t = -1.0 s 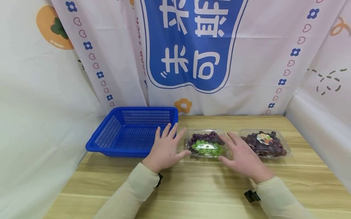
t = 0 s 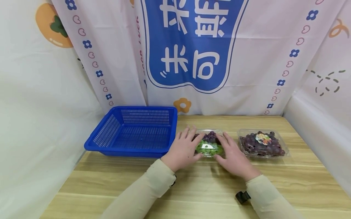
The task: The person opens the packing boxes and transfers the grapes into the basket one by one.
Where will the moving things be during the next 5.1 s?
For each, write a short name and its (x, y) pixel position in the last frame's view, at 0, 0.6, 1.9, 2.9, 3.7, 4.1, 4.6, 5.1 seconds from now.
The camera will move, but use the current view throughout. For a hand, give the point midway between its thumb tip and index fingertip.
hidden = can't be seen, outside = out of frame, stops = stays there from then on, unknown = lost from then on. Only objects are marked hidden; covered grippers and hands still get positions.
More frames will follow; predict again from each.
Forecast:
left hand: (199, 144) (207, 146) (206, 143) (206, 143) (200, 144) (200, 144) (200, 140) (197, 127)
right hand: (210, 144) (211, 144) (215, 142) (220, 141) (220, 141) unknown

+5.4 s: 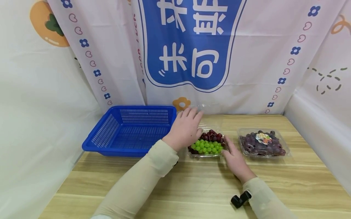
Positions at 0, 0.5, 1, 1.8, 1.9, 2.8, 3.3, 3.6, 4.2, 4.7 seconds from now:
bunch of green grapes: (207, 147) (207, 147) (207, 147) (213, 148) (214, 148) (213, 146) (212, 141) (211, 133) (191, 110) (167, 103)
left hand: (197, 120) (202, 130) (204, 139) (205, 148) (205, 148) (206, 147) (205, 142) (203, 132) (186, 109) (162, 103)

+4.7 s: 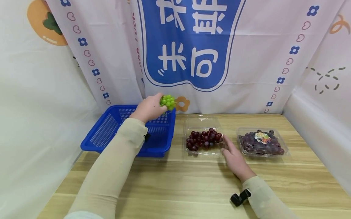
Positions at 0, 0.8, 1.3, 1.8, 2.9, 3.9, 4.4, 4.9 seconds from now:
bunch of green grapes: (166, 102) (165, 115) (165, 123) (164, 129) (162, 133) stops
left hand: (161, 103) (158, 115) (158, 121) (159, 123) (161, 120) (185, 115) (199, 124) (205, 135)

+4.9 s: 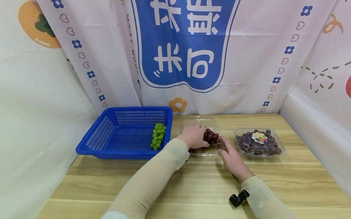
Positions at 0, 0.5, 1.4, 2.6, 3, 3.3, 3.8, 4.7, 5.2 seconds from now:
bunch of dark red grapes: (207, 138) (208, 138) (208, 140) (208, 135) (203, 129) (201, 123) (187, 109) (150, 115) (146, 126)
left hand: (202, 136) (201, 139) (203, 140) (205, 132) (204, 121) (202, 112) (190, 97) (152, 104) (145, 119)

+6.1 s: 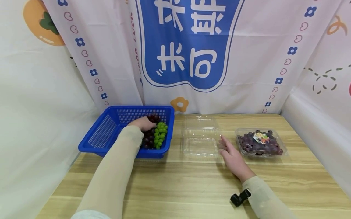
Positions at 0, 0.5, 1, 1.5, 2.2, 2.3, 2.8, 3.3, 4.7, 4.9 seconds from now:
left hand: (148, 124) (146, 121) (153, 113) (173, 113) (208, 123) (213, 125) (247, 131) (249, 136) (243, 142) (243, 143)

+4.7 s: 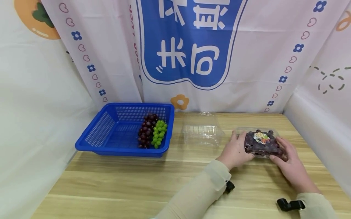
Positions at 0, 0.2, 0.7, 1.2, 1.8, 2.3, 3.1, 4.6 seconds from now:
clear clamshell box with sticker: (261, 143) (261, 143) (261, 143) (261, 143) (260, 143) (261, 143) (260, 140) (254, 140)
left hand: (245, 142) (245, 143) (245, 143) (244, 144) (245, 144) (242, 143) (238, 126) (263, 143)
right hand: (269, 144) (270, 143) (274, 145) (275, 143) (280, 144) (279, 144) (277, 144) (276, 143)

